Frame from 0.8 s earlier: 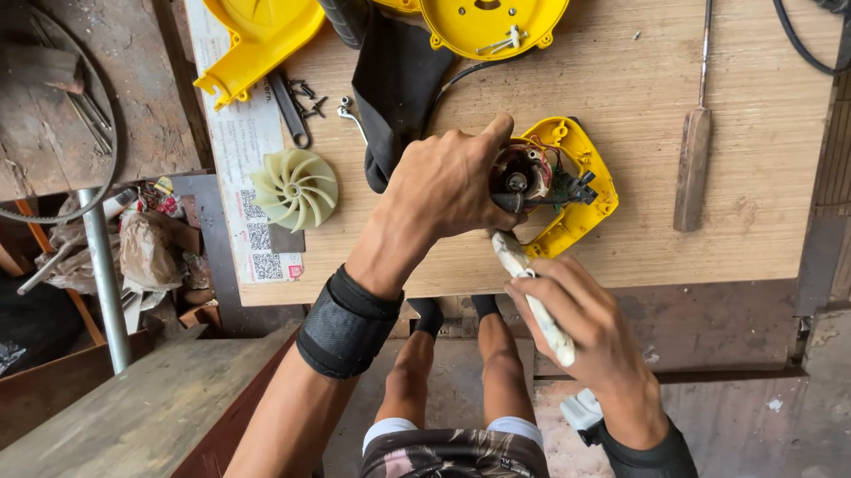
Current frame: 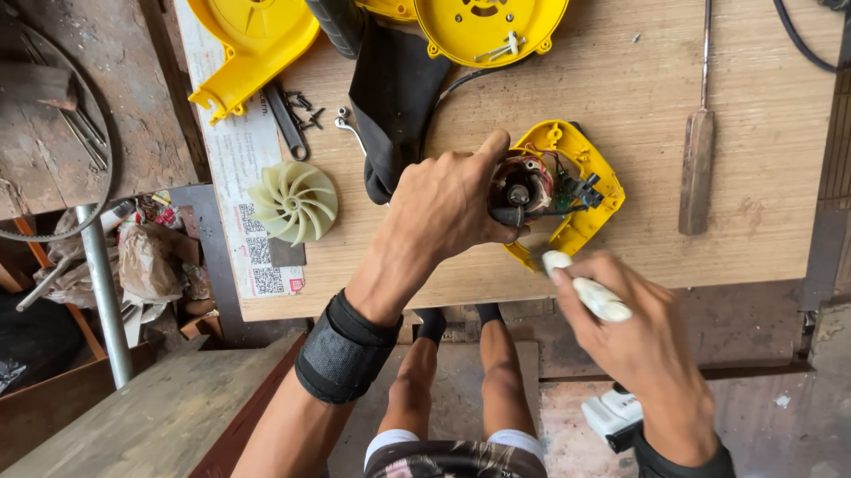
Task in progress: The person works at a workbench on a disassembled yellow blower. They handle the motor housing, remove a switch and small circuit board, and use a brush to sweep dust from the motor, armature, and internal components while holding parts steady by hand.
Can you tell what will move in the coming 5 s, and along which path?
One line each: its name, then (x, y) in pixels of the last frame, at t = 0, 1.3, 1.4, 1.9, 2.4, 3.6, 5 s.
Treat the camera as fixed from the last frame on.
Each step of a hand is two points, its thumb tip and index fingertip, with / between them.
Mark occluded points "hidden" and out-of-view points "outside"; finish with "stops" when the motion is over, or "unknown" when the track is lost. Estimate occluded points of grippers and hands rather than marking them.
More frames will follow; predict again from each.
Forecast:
white-handled paintbrush: (580, 284) (604, 280) (590, 283) (632, 266) (654, 279) (591, 319) (573, 291)
left hand: (518, 239)/(500, 144) (522, 230)/(523, 145) (516, 228)/(523, 140) (516, 234)/(523, 146) (522, 228)/(528, 144) (516, 238)/(524, 143) (519, 234)/(531, 136)
right hand: (561, 276)/(577, 272) (571, 279)/(604, 261) (561, 288)/(591, 264) (605, 260)/(633, 249) (630, 259)/(648, 269) (613, 338)/(585, 311) (571, 296)/(571, 263)

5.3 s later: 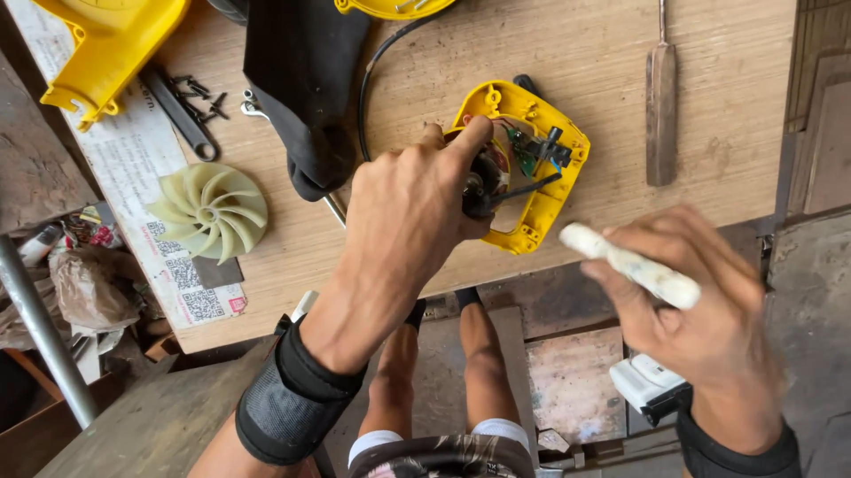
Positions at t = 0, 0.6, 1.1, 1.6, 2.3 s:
white-handled paintbrush: (625, 263) (538, 282) (576, 298) (545, 300) (549, 289)
left hand: (485, 222)/(479, 113) (487, 228)/(481, 119) (493, 228)/(482, 125) (492, 228)/(483, 120) (502, 238)/(482, 120)
right hand: (589, 269)/(612, 244) (508, 284)/(529, 248) (533, 280)/(563, 259) (510, 291)/(531, 267) (518, 278)/(546, 257)

